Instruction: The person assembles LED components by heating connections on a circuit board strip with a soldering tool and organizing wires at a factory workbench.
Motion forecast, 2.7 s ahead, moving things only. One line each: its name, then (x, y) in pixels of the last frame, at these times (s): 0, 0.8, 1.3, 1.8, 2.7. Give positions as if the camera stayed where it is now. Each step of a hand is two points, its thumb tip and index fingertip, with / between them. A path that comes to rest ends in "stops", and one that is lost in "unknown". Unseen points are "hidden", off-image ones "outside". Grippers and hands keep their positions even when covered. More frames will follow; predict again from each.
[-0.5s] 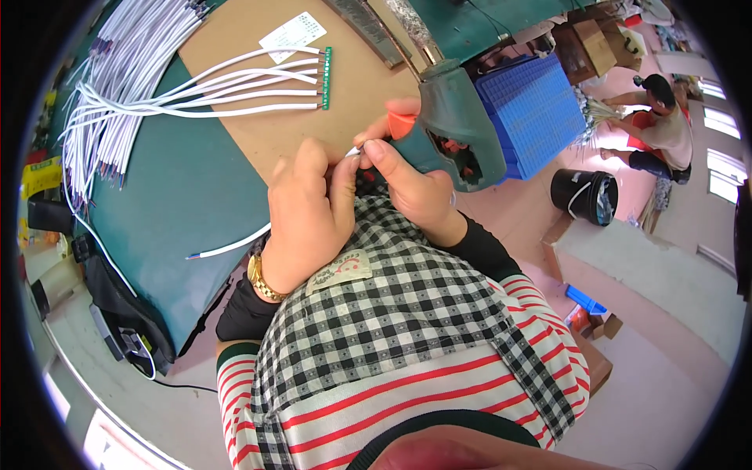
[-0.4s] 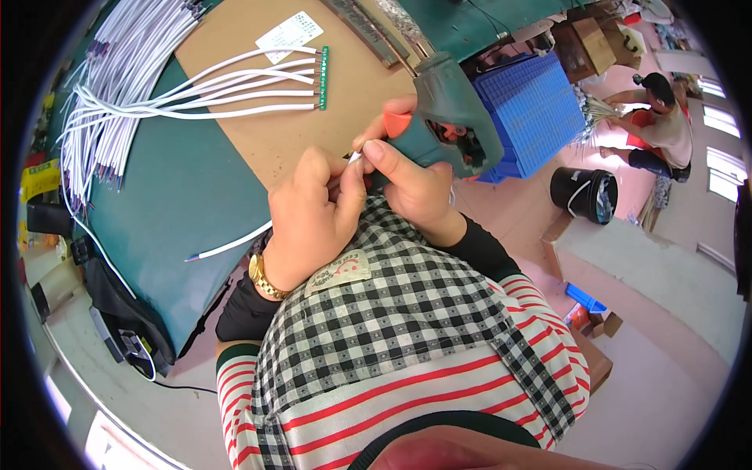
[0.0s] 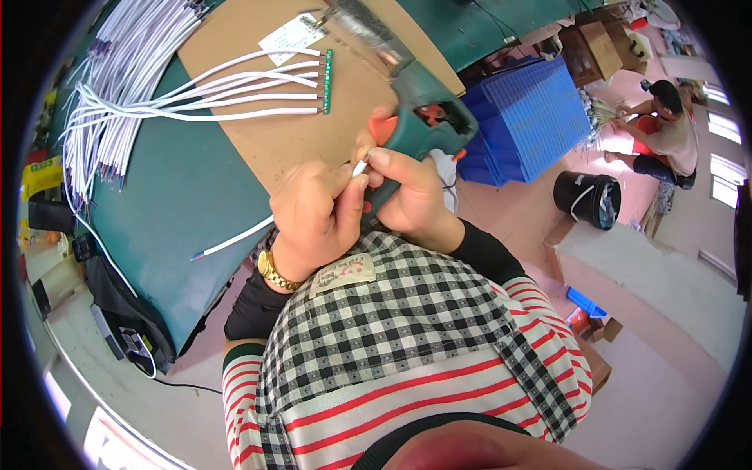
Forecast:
teal soldering gun with orange trigger: (421, 106) (482, 143) (473, 143) (459, 154) (453, 157)
single white cable: (268, 222) (239, 204) (242, 197) (248, 195) (250, 196)
green circuit board strip with attached white wires: (328, 81) (328, 81) (328, 81) (312, 77) (312, 70)
left hand: (360, 172)/(348, 175) (312, 136)/(301, 142) (308, 137)/(302, 145) (313, 125)/(308, 132) (311, 117)/(307, 123)
right hand: (375, 155)/(378, 109) (428, 159)/(439, 127) (421, 162)/(434, 133) (404, 178)/(415, 143) (400, 183)/(411, 150)

